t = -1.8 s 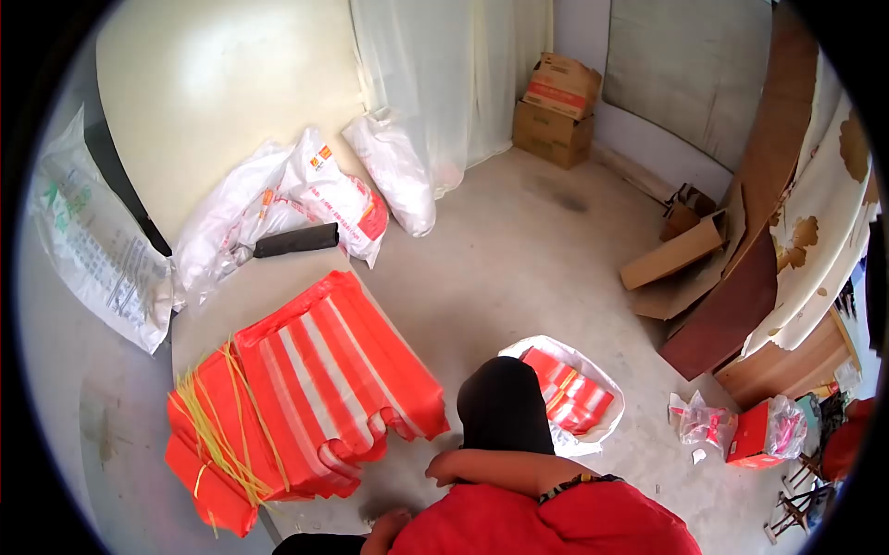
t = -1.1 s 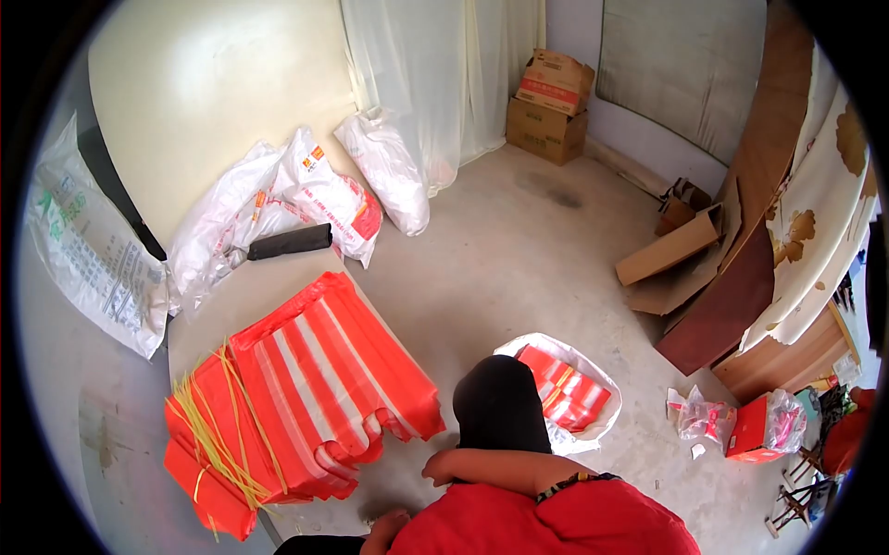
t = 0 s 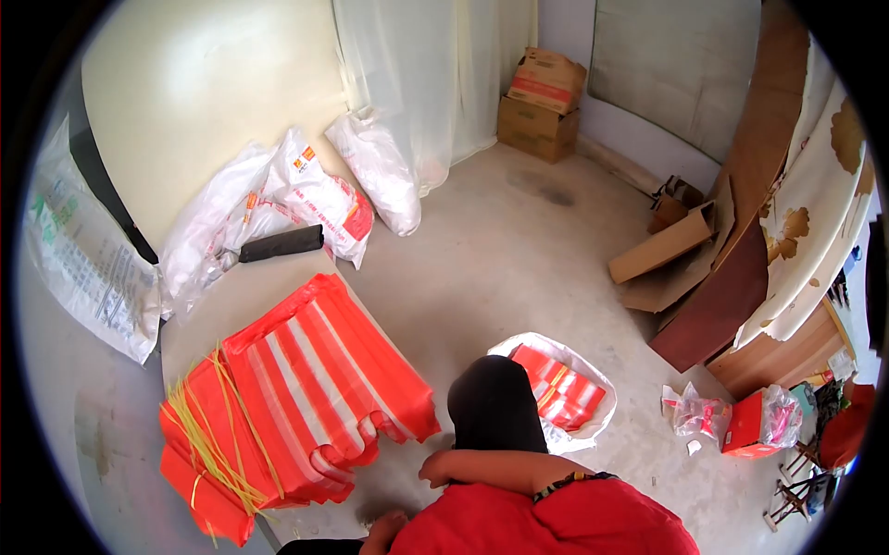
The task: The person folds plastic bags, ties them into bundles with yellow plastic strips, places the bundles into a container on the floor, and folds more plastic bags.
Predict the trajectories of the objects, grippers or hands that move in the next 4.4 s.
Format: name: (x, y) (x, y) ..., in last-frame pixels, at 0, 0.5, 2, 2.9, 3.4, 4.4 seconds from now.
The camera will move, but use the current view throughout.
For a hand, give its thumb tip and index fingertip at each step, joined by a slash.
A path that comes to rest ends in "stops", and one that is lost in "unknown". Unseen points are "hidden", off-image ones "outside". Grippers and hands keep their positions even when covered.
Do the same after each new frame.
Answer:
left hand: (406, 518)/(405, 521) (406, 519)/(405, 521) (407, 519)/(404, 516) (299, 481)/(298, 466) (267, 437)/(264, 430) (300, 489)/(286, 476)
right hand: (435, 488)/(424, 480) (435, 488)/(423, 480) (365, 436)/(351, 431) (335, 415)/(340, 426) (341, 411)/(343, 416) (318, 510)/(303, 500)

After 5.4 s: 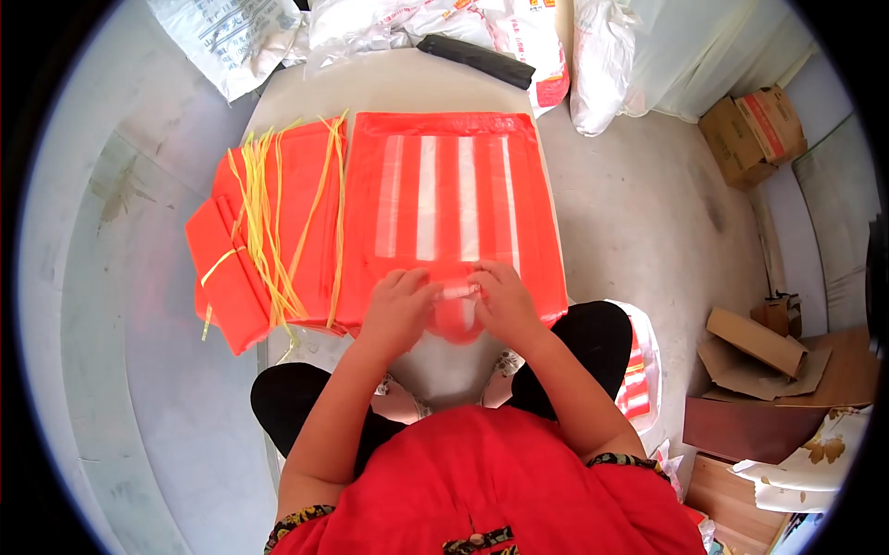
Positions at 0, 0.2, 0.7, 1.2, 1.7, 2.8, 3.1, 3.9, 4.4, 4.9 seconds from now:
left hand: (426, 304)/(438, 284) (426, 310)/(441, 286) (440, 297)/(448, 281) (440, 297)/(447, 284) (435, 325)/(458, 307) (433, 327)/(452, 310) (435, 326)/(452, 313) (434, 329)/(450, 316) (434, 328)/(449, 315) (436, 321)/(451, 306)
right hand: (479, 297)/(471, 274) (473, 313)/(463, 296) (481, 287)/(481, 270) (543, 275)/(549, 252) (523, 307)/(506, 302) (474, 286)/(457, 264) (467, 281)/(449, 256) (467, 263)/(454, 241) (454, 278)/(450, 245) (463, 285)/(462, 264)

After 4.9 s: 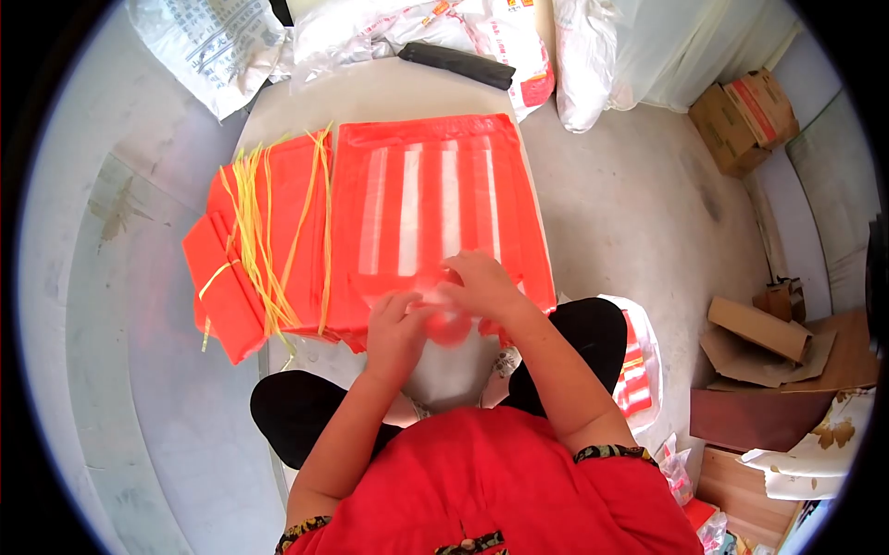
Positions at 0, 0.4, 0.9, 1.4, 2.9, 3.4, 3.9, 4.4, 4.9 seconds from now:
red and white striped plastic bags: (432, 222) (435, 223) (435, 224) (433, 222) (437, 257) (439, 261) (450, 278) stops
left hand: (420, 323)/(434, 307) (429, 296)/(428, 284) (418, 299)/(422, 284) (412, 301)/(423, 283) (376, 323)/(372, 305) (363, 325)/(368, 307) (371, 291)/(371, 287) (376, 279)/(365, 276) (419, 310)/(403, 273)
right hand: (446, 286)/(445, 265) (449, 283)/(445, 274) (457, 312)/(447, 294) (465, 299)/(448, 284) (515, 308)/(509, 290) (528, 303)/(517, 291) (530, 265)/(530, 249) (524, 270)/(521, 257) (492, 297)/(502, 256)

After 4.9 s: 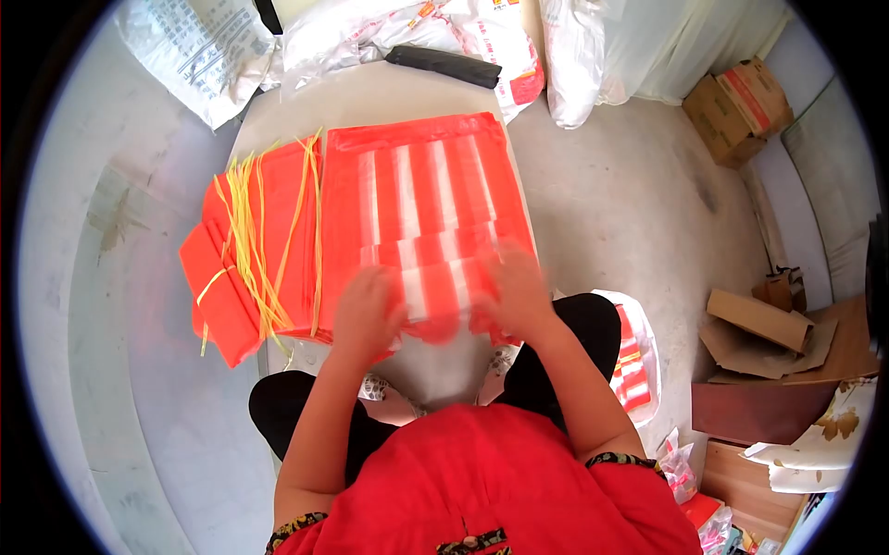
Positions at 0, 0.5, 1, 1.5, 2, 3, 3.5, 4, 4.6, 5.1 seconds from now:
red and white striped plastic bags: (433, 273) (434, 273) (437, 282) (433, 261) (439, 256) (404, 278) (402, 274) (402, 276) (388, 276) (388, 281)
left hand: (406, 309)/(389, 273) (389, 320)/(393, 280) (371, 314)/(376, 288) (419, 289)/(422, 251) (386, 289)/(386, 267) (395, 321)/(385, 270) (381, 333)/(395, 294) (393, 335)/(398, 296) (413, 358)/(401, 302) (314, 313)/(303, 310)
right hand: (477, 294)/(486, 253) (490, 308)/(481, 266) (500, 291)/(494, 272) (448, 284)/(435, 250) (504, 257)/(491, 233) (408, 319)/(396, 307) (412, 249)/(410, 243) (399, 282)/(387, 255) (386, 271)/(396, 220) (378, 281)/(403, 216)

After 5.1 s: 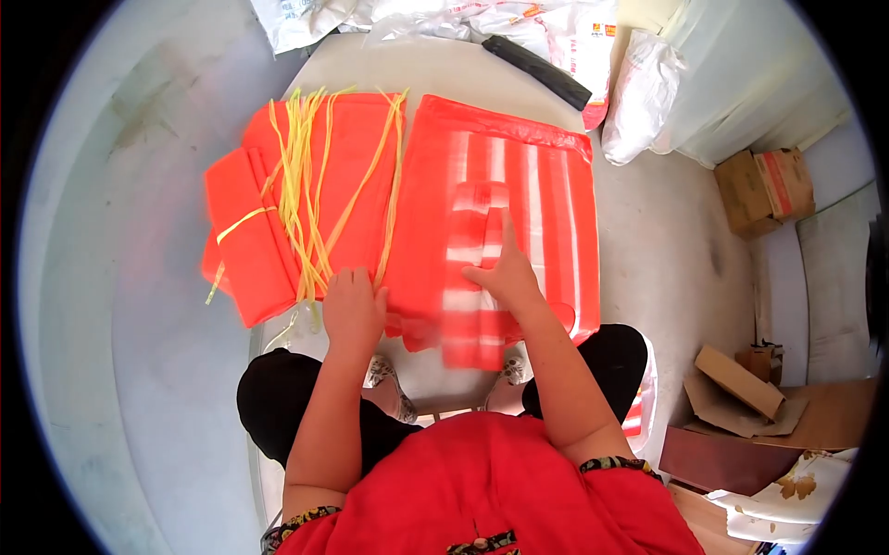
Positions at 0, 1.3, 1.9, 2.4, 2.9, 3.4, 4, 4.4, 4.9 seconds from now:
red and white striped plastic bags: (475, 273) (468, 276) (473, 266) (472, 271) (461, 275) (456, 273) (462, 274) (476, 275) (474, 284)
yellow plastic strip: (393, 201) (464, 261) (491, 269) (488, 273) (472, 228) (450, 251) (465, 257) (479, 266) (476, 269)
left hand: (376, 287)/(364, 281) (461, 288)/(456, 252) (455, 270)/(449, 226) (444, 278)/(429, 271) (429, 263)/(424, 259) (455, 268)/(465, 246) (460, 260)/(452, 260) (475, 266)/(471, 262) (467, 263)/(462, 261)
right hand: (468, 271)/(507, 212) (518, 278)/(516, 264) (547, 289)/(545, 276) (535, 279)/(531, 277) (484, 257)/(472, 246) (455, 267)/(447, 257) (478, 278)/(476, 261) (495, 264)/(483, 256) (489, 269)/(484, 257)

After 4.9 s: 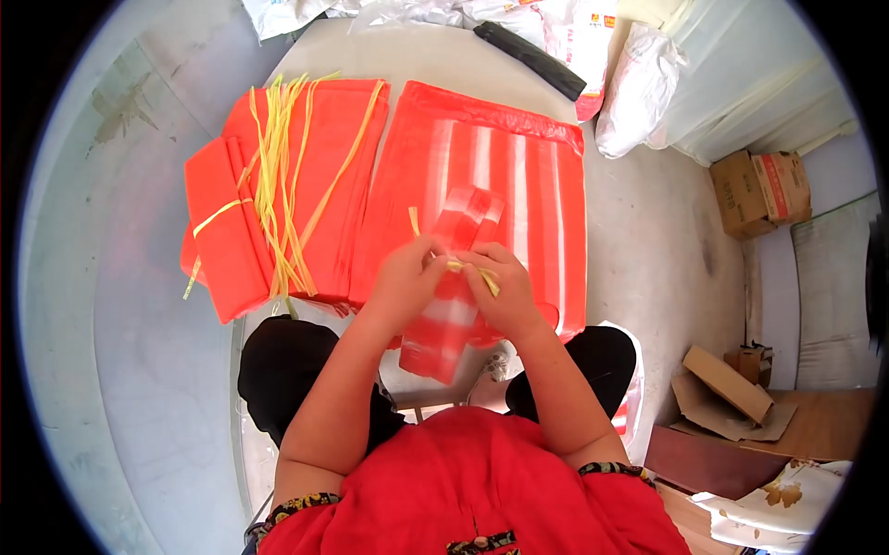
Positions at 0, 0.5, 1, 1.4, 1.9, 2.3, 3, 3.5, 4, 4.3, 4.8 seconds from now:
red and white striped plastic bags: (450, 283) (450, 282) (447, 280) (446, 281) (446, 280) (447, 280) (448, 284) (447, 284) (441, 282) (422, 282) (479, 288)
yellow plastic strip: (456, 265) (453, 274) (443, 260) (460, 276) (452, 265) (451, 266) (451, 271) (445, 277) (426, 271) (422, 276) (482, 277)
left hand: (444, 261)/(439, 258) (425, 262)/(414, 264) (430, 270)/(422, 266) (447, 266)/(453, 252) (443, 261)/(437, 265) (444, 275)/(438, 270) (438, 268)/(439, 268) (414, 257)/(413, 251) (415, 271)/(416, 267) (408, 271)/(411, 257) (462, 269)/(470, 265)
right hand: (467, 268)/(461, 255) (481, 277)/(478, 276) (443, 275)/(455, 284) (448, 275)/(448, 271) (455, 277)/(455, 266) (460, 270)/(452, 256) (454, 278)/(445, 269) (466, 295)/(460, 288) (483, 282)/(480, 242) (460, 286)/(478, 244) (490, 313)/(499, 266)

